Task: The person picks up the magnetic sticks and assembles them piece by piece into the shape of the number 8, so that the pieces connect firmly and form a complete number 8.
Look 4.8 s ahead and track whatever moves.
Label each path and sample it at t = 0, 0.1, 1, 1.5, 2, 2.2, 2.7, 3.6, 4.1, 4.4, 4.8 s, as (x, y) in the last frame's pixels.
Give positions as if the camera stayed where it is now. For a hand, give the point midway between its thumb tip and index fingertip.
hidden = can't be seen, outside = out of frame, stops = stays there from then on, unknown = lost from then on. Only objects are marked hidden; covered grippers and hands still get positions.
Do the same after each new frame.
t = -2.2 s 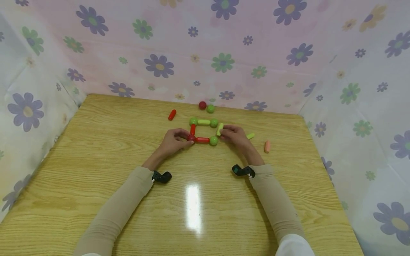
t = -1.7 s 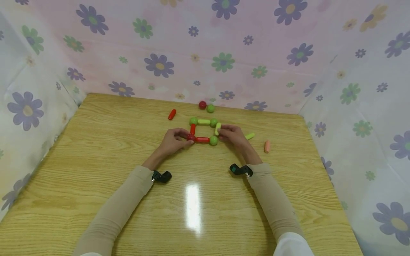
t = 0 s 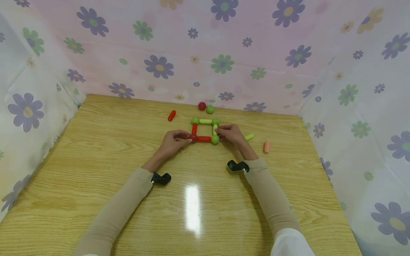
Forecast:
red magnetic stick: (172, 115) (172, 115) (172, 115) (173, 119) (173, 121) (176, 126) (183, 138) (189, 145) (192, 149) stops
left hand: (194, 138) (193, 138) (174, 116) (175, 121) (174, 120) (178, 124) (189, 132) (194, 142) (196, 147) stops

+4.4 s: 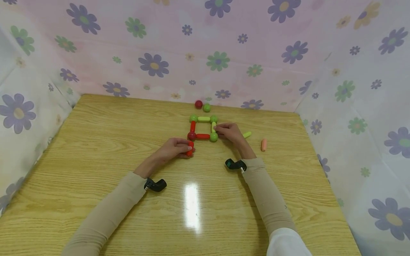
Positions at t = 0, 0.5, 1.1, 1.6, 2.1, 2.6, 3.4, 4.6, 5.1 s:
left hand: (194, 146) (194, 145) (194, 142) (194, 142) (195, 143) (185, 143) (180, 126) (195, 109) (203, 101)

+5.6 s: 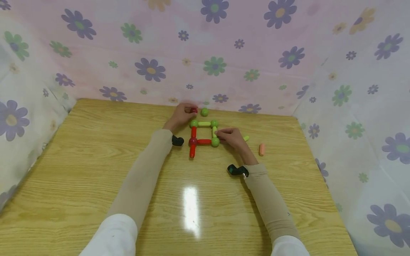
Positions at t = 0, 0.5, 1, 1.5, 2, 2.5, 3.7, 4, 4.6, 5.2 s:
yellow-green magnetic stick: (215, 132) (215, 132) (214, 132) (213, 131) (213, 131) (213, 131) (213, 130) (209, 130) stops
red magnetic stick: (192, 151) (192, 151) (192, 151) (192, 151) (192, 151) (192, 151) (190, 149) (188, 148) (186, 146) (186, 146)
red magnetic ball: (194, 110) (185, 111) (183, 119) (179, 130) (180, 140) (180, 140) (183, 158) stops
red and green magnetic stick-and-ball assembly: (204, 133) (204, 133) (204, 133) (203, 132) (203, 131) (203, 131) (202, 131) (199, 131) stops
left hand: (200, 111) (192, 111) (188, 117) (186, 128) (186, 138) (186, 139) (189, 161) (190, 161) (189, 158) (188, 158)

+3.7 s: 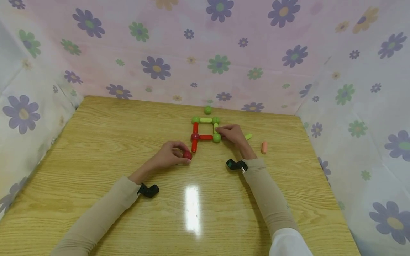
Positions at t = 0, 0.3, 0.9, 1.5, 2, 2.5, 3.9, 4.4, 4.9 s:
yellow-green magnetic stick: (248, 137) (248, 137) (248, 137) (248, 137) (248, 137) (248, 137) (248, 136) (239, 139) (227, 144)
right hand: (220, 129) (217, 128) (216, 128) (216, 126) (219, 126) (239, 125) (254, 137) (244, 139) (233, 145)

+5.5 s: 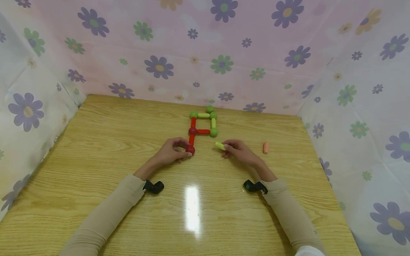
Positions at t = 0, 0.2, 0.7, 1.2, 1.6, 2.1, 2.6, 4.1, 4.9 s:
yellow-green magnetic stick: (221, 146) (218, 149) (211, 151) (207, 152) (205, 151) stops
right hand: (226, 146) (223, 149) (217, 153) (214, 153) (211, 153) (210, 152) (209, 152) (223, 134) (226, 125)

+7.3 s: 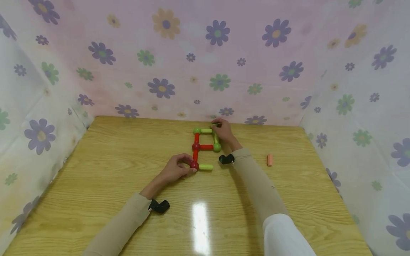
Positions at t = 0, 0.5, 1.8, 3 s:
green magnetic ball: (213, 126) (213, 124) (221, 125) (222, 162)
right hand: (215, 125) (218, 122) (224, 124) (225, 162)

